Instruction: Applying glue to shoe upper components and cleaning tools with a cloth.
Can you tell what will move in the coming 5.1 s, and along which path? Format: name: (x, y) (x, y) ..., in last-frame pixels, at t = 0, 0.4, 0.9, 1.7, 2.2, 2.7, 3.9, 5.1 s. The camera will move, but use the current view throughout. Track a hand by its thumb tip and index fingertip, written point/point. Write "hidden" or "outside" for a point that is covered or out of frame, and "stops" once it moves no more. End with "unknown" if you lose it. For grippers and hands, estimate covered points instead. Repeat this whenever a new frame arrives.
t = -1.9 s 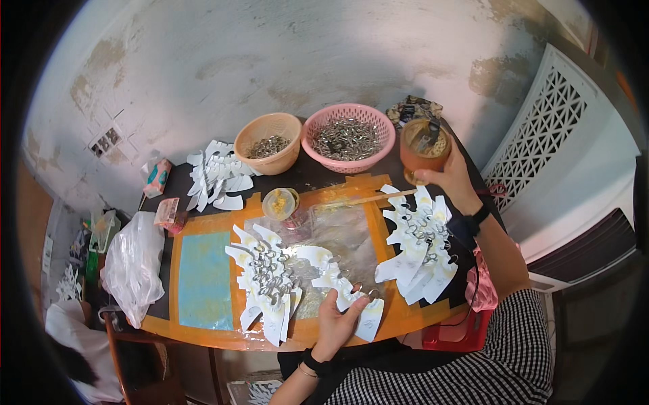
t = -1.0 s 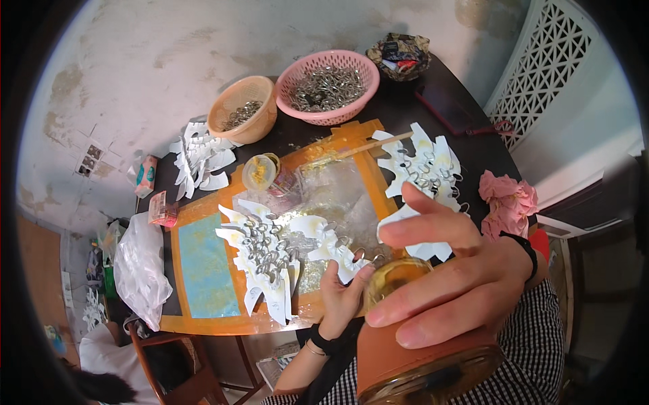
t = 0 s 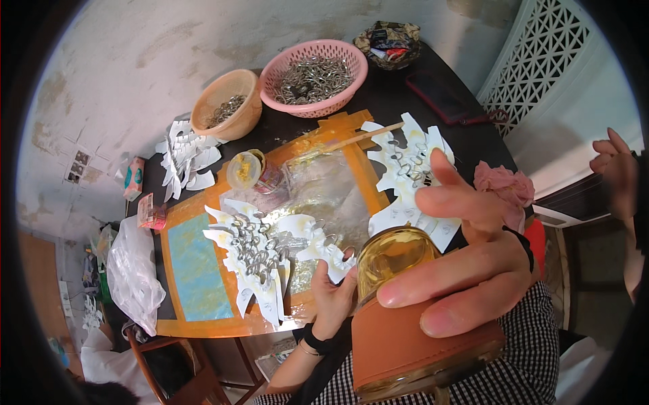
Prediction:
glass cup with brown sleeve: (421, 319) (469, 299) (531, 192) hidden hidden hidden hidden hidden
white shoe upper strip with metal rings: (322, 247) (331, 254) (328, 255) (302, 257) (297, 270) (315, 256) (310, 291) (288, 298)
left hand: (357, 268)/(346, 254) (354, 264)/(338, 246) (350, 263)/(340, 247) (335, 270)/(322, 252) (302, 273)/(301, 258) (347, 294)/(326, 272) (304, 307)/(302, 285) (273, 284)/(278, 271)
right hand: (425, 309)/(422, 316) (480, 284)/(458, 229) (523, 213)/(538, 145) (427, 237)/(430, 195) (321, 290)/(328, 282) (319, 271)/(314, 264) (310, 283)/(317, 283) (291, 292)/(291, 285)

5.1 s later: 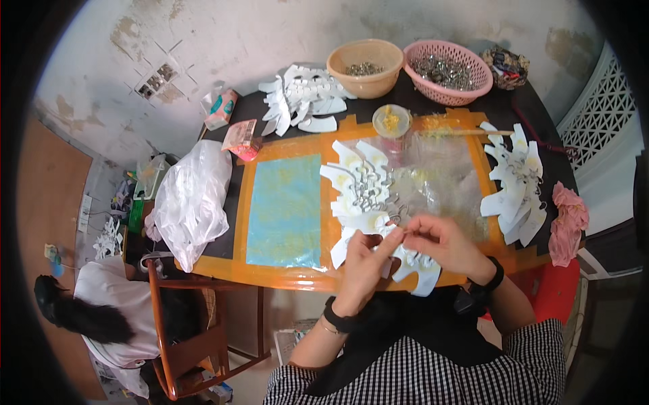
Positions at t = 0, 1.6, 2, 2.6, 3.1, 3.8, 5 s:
white shoe upper strip with metal rings: (401, 251) (362, 222) hidden hidden hidden hidden hidden
left hand: (394, 231)/(393, 224) (356, 222)/(325, 179) (348, 217)/(340, 191) (415, 280)/(420, 268) (411, 266)/(415, 257) (414, 268)/(418, 258) (456, 269)/(463, 252)
right hand: (408, 244)/(407, 239) (380, 251)/(375, 213) (505, 183)/(512, 173) (508, 168)/(515, 161) (489, 131)/(489, 132) (506, 158)/(515, 150) (520, 204)/(523, 190)

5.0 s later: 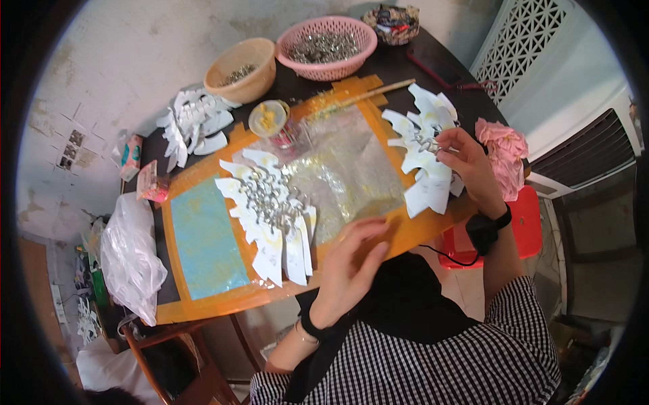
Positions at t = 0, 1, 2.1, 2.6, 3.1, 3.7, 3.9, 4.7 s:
stack of white ringed shoe uppers: (426, 147) (431, 132) (429, 148) (424, 157) (427, 149) (430, 156) (427, 157) (353, 194)
white shoe upper strip with metal rings: (420, 157) (419, 169) (261, 202) (254, 217) stops
left hand: (380, 248)/(380, 229) (417, 227)/(416, 198) (257, 214)/(239, 196) (335, 240)/(322, 209) (433, 218)/(428, 175) (428, 195)/(427, 170) (442, 206)/(430, 169) (360, 216)/(354, 191)
right hand: (437, 155)/(436, 140) (446, 168)/(447, 161) (435, 153)/(448, 134) (437, 144)/(452, 123) (444, 162)/(455, 129) (456, 173)/(457, 137) (451, 164)/(443, 139) (441, 146)/(417, 100)

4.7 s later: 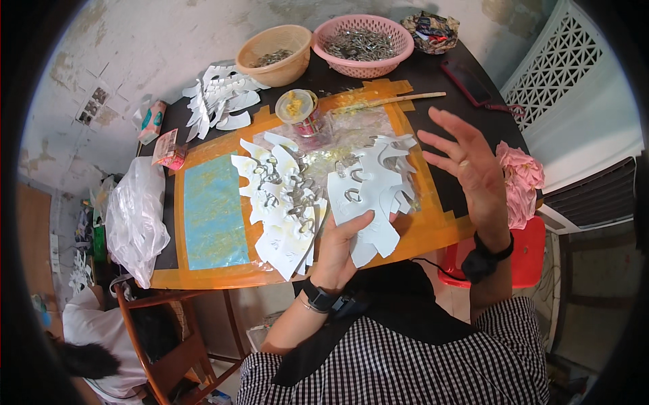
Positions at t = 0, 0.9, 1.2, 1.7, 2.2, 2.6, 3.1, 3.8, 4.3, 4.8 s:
fanned stack of white ringed shoe uppers: (279, 200) (279, 200) (279, 200) (283, 194) (279, 187) (282, 195) (280, 191) (238, 200) (362, 186) (372, 188)
stack of white ringed shoe uppers: (370, 192) (378, 169) (383, 186) (374, 188) (379, 185) (379, 185) (379, 185) (379, 185) (379, 185) (393, 185)
left hand: (373, 214)/(372, 190) (400, 233)/(395, 197) (351, 216)/(338, 188) (300, 200)/(291, 178) (315, 225)/(305, 200) (216, 201)/(234, 189) (327, 235)/(279, 202) (232, 205)/(230, 190) (373, 237)/(379, 195) (404, 228)/(349, 181)
right hand: (464, 162)/(449, 113) (406, 191)/(400, 170) (399, 191)/(405, 153) (393, 198)/(387, 171) (392, 197)/(385, 169) (390, 197)/(383, 169) (391, 197)/(384, 170) (426, 166)/(415, 149) (431, 163)/(421, 143) (439, 162)/(419, 150)

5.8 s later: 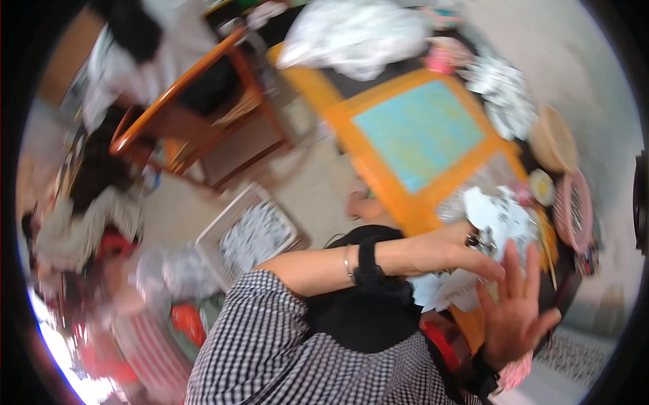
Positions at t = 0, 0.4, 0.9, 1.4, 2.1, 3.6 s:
fanned stack of white ringed shoe uppers: (485, 243) (323, 226) (280, 254) (239, 241) (248, 236) hidden
stack of white ringed shoe uppers: (485, 253) (323, 234) (284, 258) (243, 244) (247, 239) hidden
left hand: (499, 273)/(503, 260) (307, 255)/(313, 215) (277, 257)/(278, 243) (229, 249)/(227, 240) (277, 252)/(272, 242) (496, 96)/(501, 95)
right hand: (564, 315)/(526, 248) (321, 239)/(327, 205) (266, 251)/(276, 232) (349, 220)/(352, 208) (376, 281)/(379, 257) (425, 284)/(419, 271)

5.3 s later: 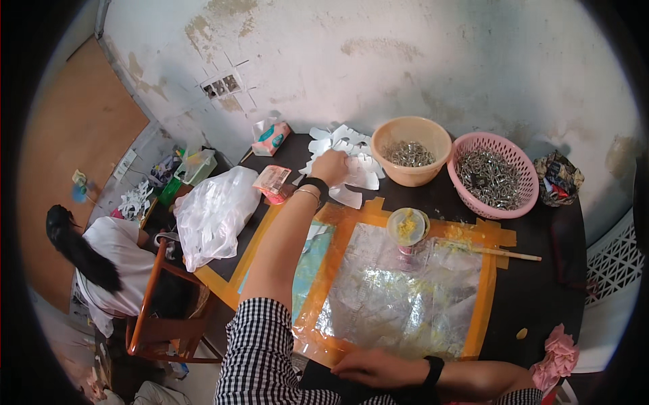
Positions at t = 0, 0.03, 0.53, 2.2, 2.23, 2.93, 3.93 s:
plain white notched shoe upper strip: (349, 162) (349, 162) (295, 251) stops
plain white notched shoe upper strip: hidden hidden (329, 141) (340, 122) (338, 118) (265, 256) (259, 270)
left hand: (330, 175)/(332, 163) (339, 172)/(339, 160) (306, 148)/(308, 135) (321, 123)/(320, 123) (317, 118)/(316, 118) (256, 259)/(256, 251) (253, 280)/(252, 271)
right hand: (340, 382)/(331, 377) (343, 379)/(334, 373) (338, 380)/(329, 374) (341, 384)/(334, 381) (341, 383)/(332, 380) (350, 374)/(338, 371) (356, 361)/(349, 347)

